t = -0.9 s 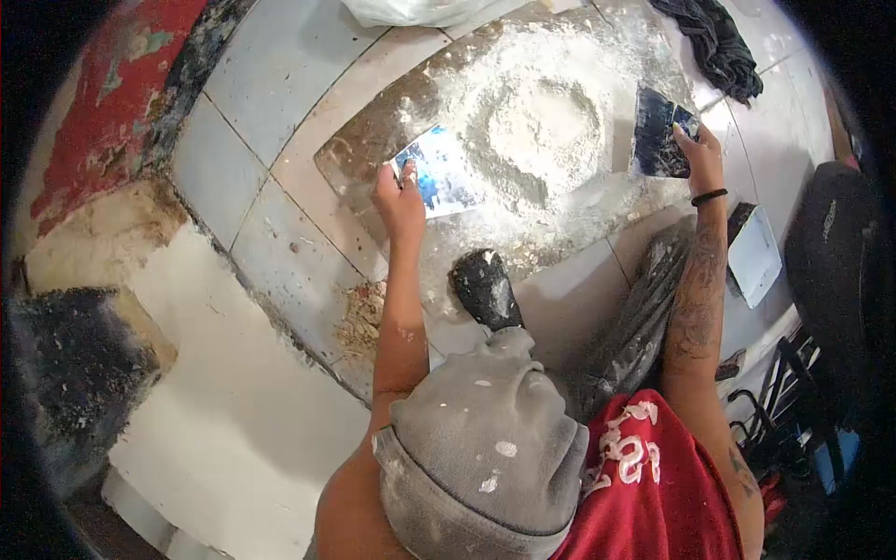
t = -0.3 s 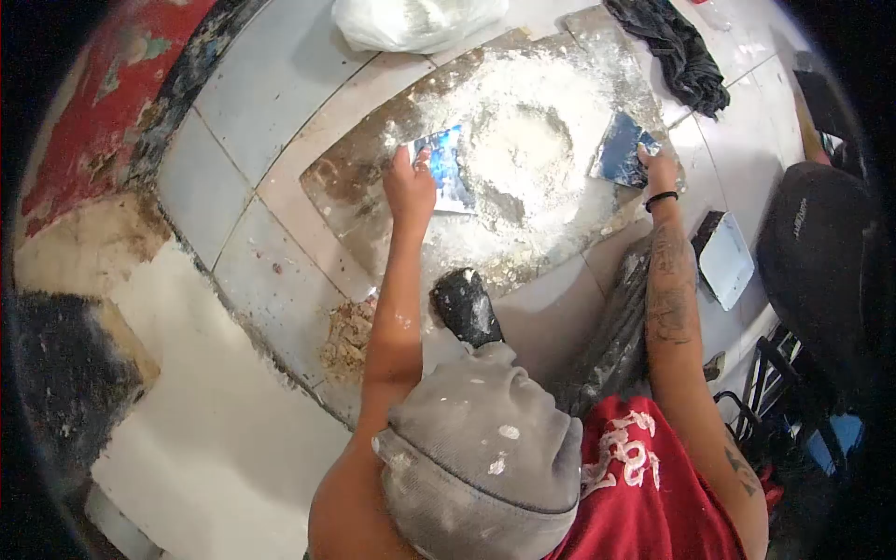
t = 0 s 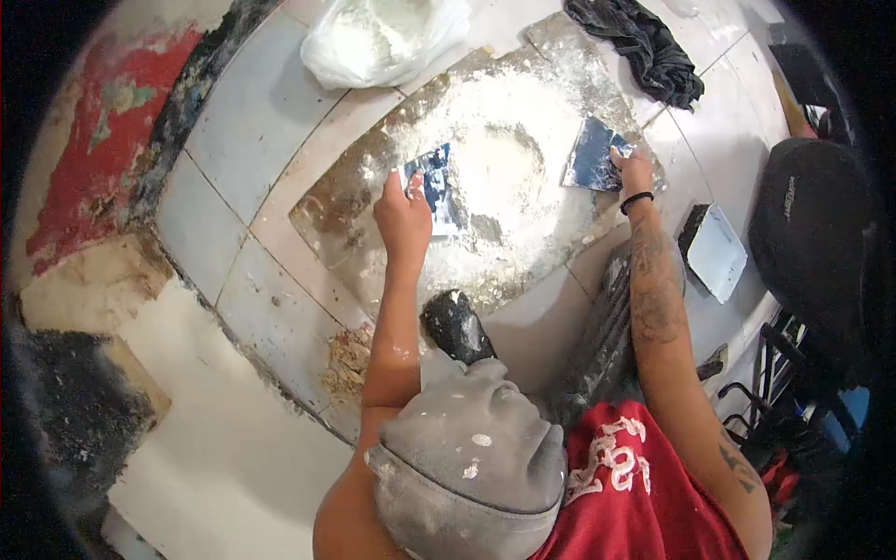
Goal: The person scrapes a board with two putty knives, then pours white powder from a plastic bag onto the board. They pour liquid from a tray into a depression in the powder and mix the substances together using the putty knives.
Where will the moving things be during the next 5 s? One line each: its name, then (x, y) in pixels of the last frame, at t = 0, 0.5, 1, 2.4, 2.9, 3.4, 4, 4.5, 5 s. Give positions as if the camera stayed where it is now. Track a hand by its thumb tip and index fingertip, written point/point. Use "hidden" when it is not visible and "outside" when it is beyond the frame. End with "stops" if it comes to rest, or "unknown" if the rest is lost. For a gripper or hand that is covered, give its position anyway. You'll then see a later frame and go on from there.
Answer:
metal putty knife with white smears: (431, 189) (475, 153) (482, 269) (497, 292) stops
dark metal putty knife: (595, 155) (587, 151) (556, 124) (512, 92) (478, 104) (523, 109) (505, 90) (452, 112) (472, 116)
left hand: (416, 175)/(403, 178) (463, 162)/(452, 163) (456, 257)/(449, 264) (480, 292)/(468, 284) stops
right hand: (610, 147)/(615, 149) (598, 139)/(609, 133) (556, 105)/(572, 106) (489, 80)/(501, 61) (483, 100)/(485, 95) (525, 88)/(532, 81) (493, 69)/(499, 56) (443, 98)/(434, 89) (503, 106)/(475, 102)

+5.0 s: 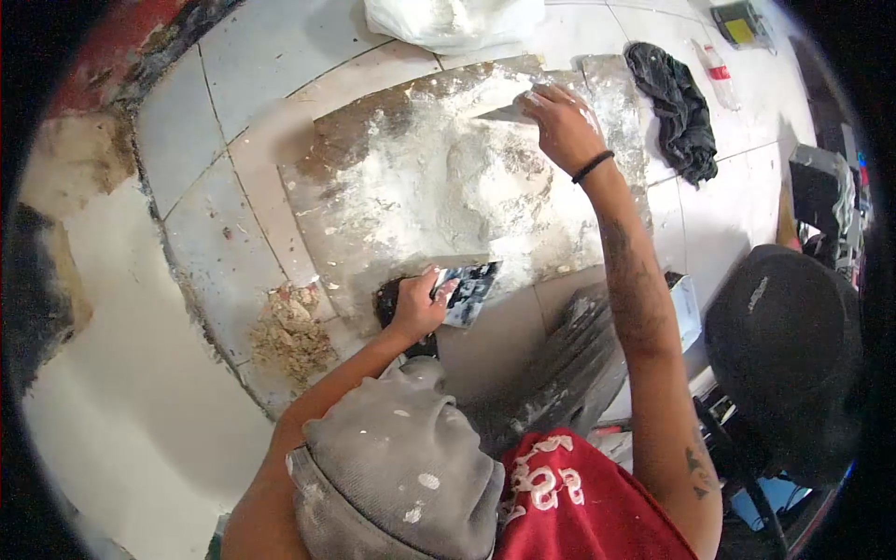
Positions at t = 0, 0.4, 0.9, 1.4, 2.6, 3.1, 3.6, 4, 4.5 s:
dark metal putty knife: (510, 112) (507, 131) (507, 143) (510, 156) (495, 178) (491, 190) (495, 178) (506, 166) (511, 161)
right hand: (543, 115)/(519, 101) (537, 129)/(521, 121) (534, 144)/(517, 134) (537, 160)/(523, 152) (531, 186)/(513, 170) (530, 197)/(510, 184) (530, 182)/(512, 169) (533, 165)/(514, 151) (528, 154)/(517, 140)

